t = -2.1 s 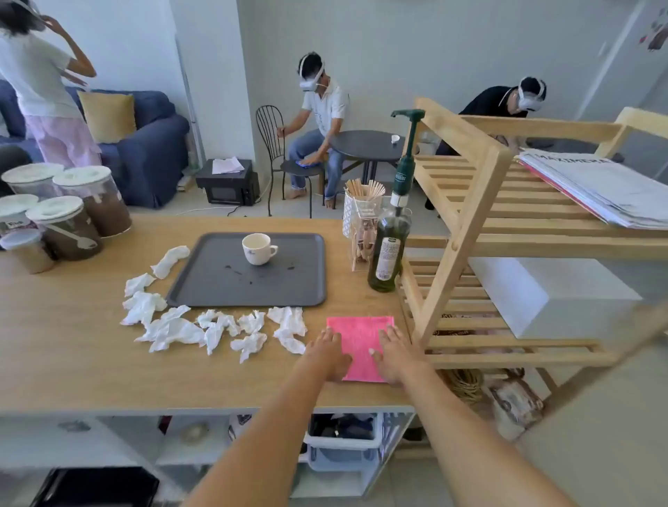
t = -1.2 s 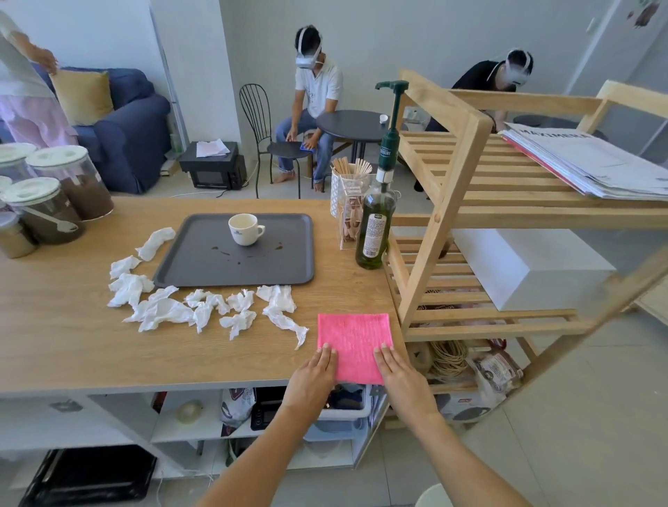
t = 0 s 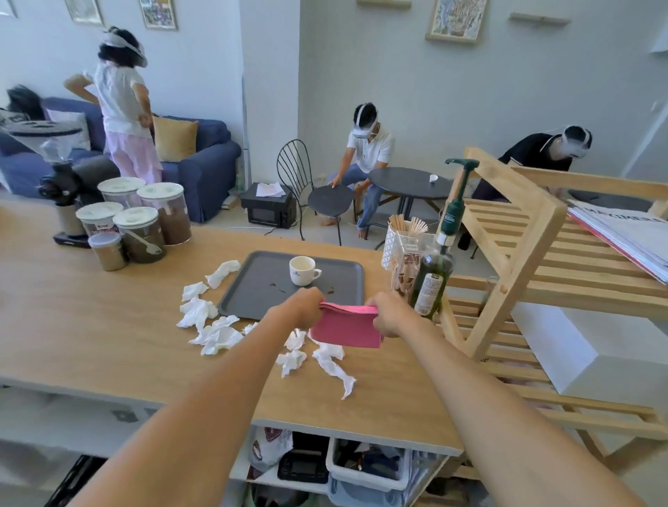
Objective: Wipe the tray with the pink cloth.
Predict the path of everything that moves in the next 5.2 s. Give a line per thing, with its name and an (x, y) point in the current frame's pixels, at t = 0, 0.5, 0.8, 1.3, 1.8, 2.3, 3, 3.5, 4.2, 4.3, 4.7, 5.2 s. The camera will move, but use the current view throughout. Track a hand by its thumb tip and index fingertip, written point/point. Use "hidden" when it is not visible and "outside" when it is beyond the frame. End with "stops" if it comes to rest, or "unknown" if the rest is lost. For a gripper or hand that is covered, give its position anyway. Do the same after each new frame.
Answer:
pink cloth: (347, 325) (314, 291) (319, 294) (315, 303) (319, 303) (321, 303) (337, 290) (337, 290) (334, 291) (328, 293) (300, 295) (280, 287)
left hand: (310, 308)/(314, 316) (288, 277)/(296, 283) (294, 296)/(304, 297) (298, 318)/(306, 306) (271, 293)/(264, 280) (260, 294)/(254, 279) (249, 285)/(238, 273) (249, 287)/(239, 272) (248, 286)/(239, 272) (246, 285)/(239, 272) (243, 283)/(237, 269) (240, 279)/(237, 270)
right hand: (382, 320)/(367, 325) (349, 290)/(332, 294) (348, 309)/(332, 298) (323, 329)/(327, 306) (294, 317)/(301, 294) (302, 310)/(306, 294) (321, 293)/(324, 279) (321, 294)/(325, 278) (317, 296)/(323, 280) (311, 302)/(315, 286) (283, 305)/(286, 288) (261, 291)/(267, 278)

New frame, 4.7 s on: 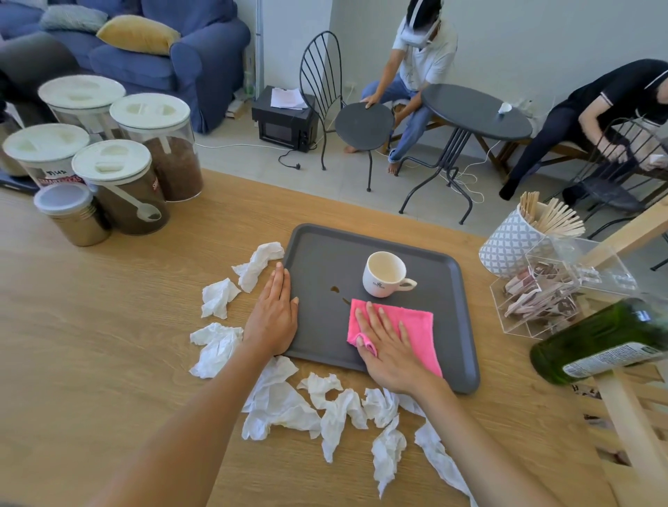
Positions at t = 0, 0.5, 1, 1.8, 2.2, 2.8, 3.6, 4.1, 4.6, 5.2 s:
pink cloth: (395, 335) (356, 310) (380, 327) (427, 321) (384, 328) (359, 311) (368, 318) (369, 319) (376, 317) (533, 355)
left hand: (295, 294)/(283, 265) (295, 293)/(283, 266) (294, 293)/(283, 265) (294, 293)/(282, 265) (294, 295)/(283, 267) (294, 295)/(283, 267) (333, 333)/(329, 295) (331, 329)/(336, 331) (339, 323)/(342, 318) (485, 327)/(485, 326)
right hand: (359, 337)/(360, 305) (322, 307)/(327, 279) (349, 325)/(347, 296) (395, 313)/(397, 287) (350, 328)/(349, 298) (327, 310)/(328, 282) (356, 347)/(358, 330) (369, 354)/(366, 328) (422, 345)/(415, 352) (578, 365)/(551, 343)

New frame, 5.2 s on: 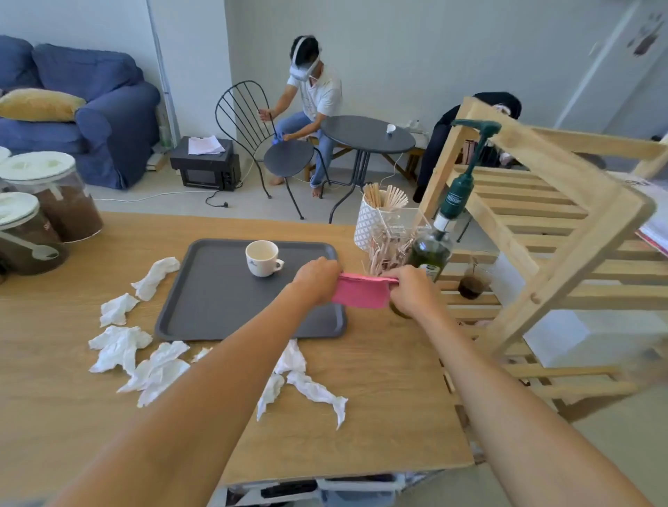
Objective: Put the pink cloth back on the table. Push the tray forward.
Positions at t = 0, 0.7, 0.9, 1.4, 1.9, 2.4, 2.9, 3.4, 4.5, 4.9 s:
pink cloth: (363, 291) (394, 379) (399, 391) (399, 382) stops
gray tray: (256, 287) (256, 287) (256, 287) (256, 287) (256, 287) (256, 287) (256, 287) (257, 280) (260, 254) (256, 255)
white cup: (262, 258) (262, 258) (262, 258) (262, 258) (262, 258) (262, 258) (262, 258) (262, 252) (265, 229) (261, 229)
left hand: (323, 277)/(329, 279) (372, 407)/(379, 369) (396, 434)/(380, 384) (383, 378)/(364, 345) (371, 361)/(352, 331) (264, 331)/(240, 310) (245, 315)/(229, 295) (247, 308)/(234, 286) (244, 282)/(240, 261) (233, 286)/(227, 273)
right hand: (389, 289)/(374, 279) (423, 417)/(422, 379) (422, 439)/(425, 390) (404, 378)/(407, 349) (394, 364)/(401, 337) (334, 332)/(343, 310) (285, 308)/(293, 291) (286, 306)/(293, 286) (287, 284)/(295, 265) (284, 296)/(294, 282)

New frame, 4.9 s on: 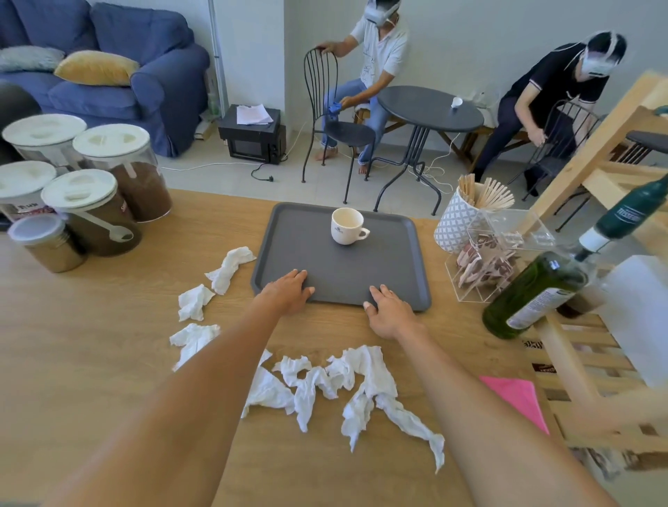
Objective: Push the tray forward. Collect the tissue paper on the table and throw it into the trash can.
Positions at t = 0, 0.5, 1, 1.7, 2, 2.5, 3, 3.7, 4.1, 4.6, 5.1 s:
gray tray: (341, 255) (347, 269) (347, 269) (347, 269) (347, 269) (347, 269) (347, 269) (347, 269) (347, 269) (347, 269) hidden
wad of white tissues: (282, 387) (282, 387) (275, 389) (309, 387) (311, 383) (322, 387) (342, 391) (506, 434) outside outside outside
bunch of white tissues with long tail: (371, 392) (371, 392) (353, 380) (359, 382) (360, 363) (379, 392) (395, 385) outside outside outside outside
left hand: (312, 287)/(303, 270) (299, 339)/(288, 311) (302, 387)/(275, 351) (280, 396)/(286, 373) (297, 396)/(304, 357) (303, 388)/(299, 369) (321, 388)/(316, 372) (466, 418)/(466, 393) outside/(612, 503) outside outside
right hand: (367, 302)/(374, 285) (380, 356)/(377, 328) (335, 406)/(348, 358) (369, 394)/(361, 373) (373, 369)/(362, 357) (394, 382)/(381, 377) (409, 383)/(396, 369) (588, 489)/(576, 470) outside outside outside

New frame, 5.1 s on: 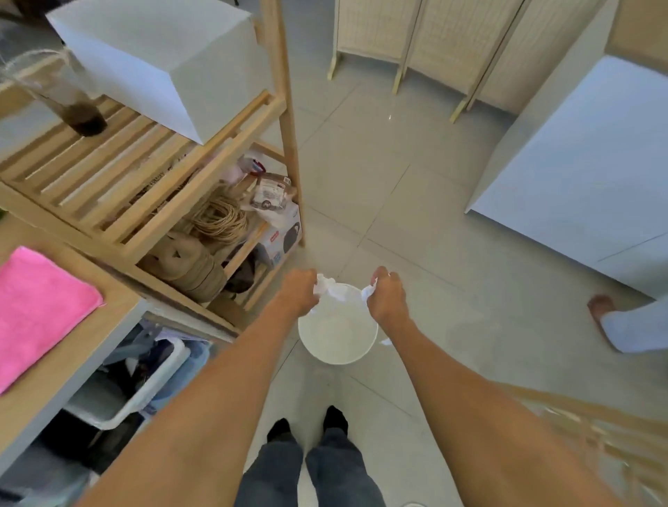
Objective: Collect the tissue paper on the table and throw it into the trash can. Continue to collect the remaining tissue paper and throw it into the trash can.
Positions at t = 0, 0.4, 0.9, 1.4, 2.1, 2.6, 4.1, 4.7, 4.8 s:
wad of white tissues: (330, 287) (336, 301) (325, 311) (320, 318) (334, 325) (334, 333) (334, 333) hidden hidden
bunch of white tissues with long tail: (368, 292) (376, 302) (363, 308) (344, 331) (344, 331) (344, 331) (344, 331) hidden hidden
left hand: (317, 294)/(314, 280) (325, 296)/(322, 287) (317, 308)/(314, 301) (312, 312)/(309, 305) (333, 318)/(330, 300) (323, 303)/(316, 291) (165, 234)/(137, 200) outside outside
right hand: (379, 292)/(378, 285) (381, 295)/(378, 291) (363, 303)/(362, 298) (349, 319)/(360, 311) (359, 320)/(371, 311) (361, 313)/(373, 303) (241, 197)/(255, 164) outside outside

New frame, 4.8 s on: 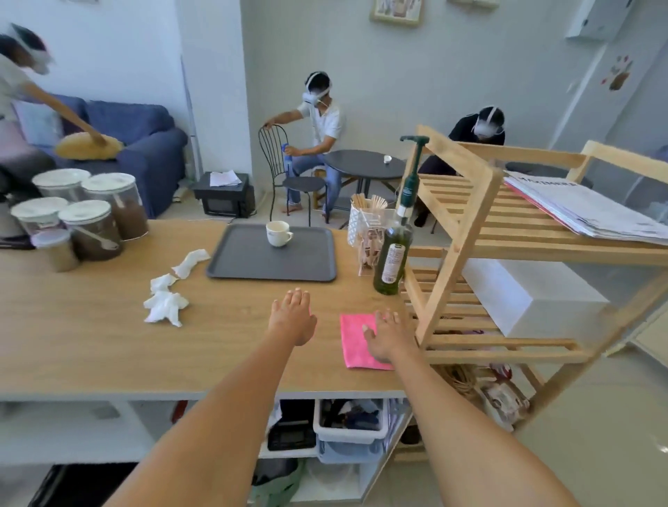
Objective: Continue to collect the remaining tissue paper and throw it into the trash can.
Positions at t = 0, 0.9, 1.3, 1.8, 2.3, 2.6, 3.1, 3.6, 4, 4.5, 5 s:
crumpled white tissue: (165, 307) (165, 307) (165, 307) (172, 303) (128, 297) (106, 311) (122, 310) (183, 313) (268, 314) (401, 367) (497, 446)
pair of small white tissues: (179, 271) (179, 271) (179, 271) (175, 272) (164, 282) (160, 285) (182, 282) (246, 290) (319, 306) (442, 372) (552, 473)
left hand: (313, 312)/(304, 288) (164, 294)/(149, 274) (146, 292)/(123, 275) (173, 307)/(168, 295) (113, 305)/(114, 307) (89, 320)/(98, 302) (106, 317)/(123, 310) (164, 310)/(185, 306) (253, 306)/(268, 302) (388, 347)/(396, 350) (483, 418)/(491, 420)
right hand: (365, 326)/(378, 306) (222, 272)/(236, 259) (190, 259)/(200, 247) (172, 266)/(178, 256) (159, 280)/(170, 268) (170, 283)/(169, 282) (194, 274)/(190, 279) (256, 283)/(256, 280) (331, 303)/(328, 302) (445, 370)/(454, 373) (580, 490)/(574, 478)

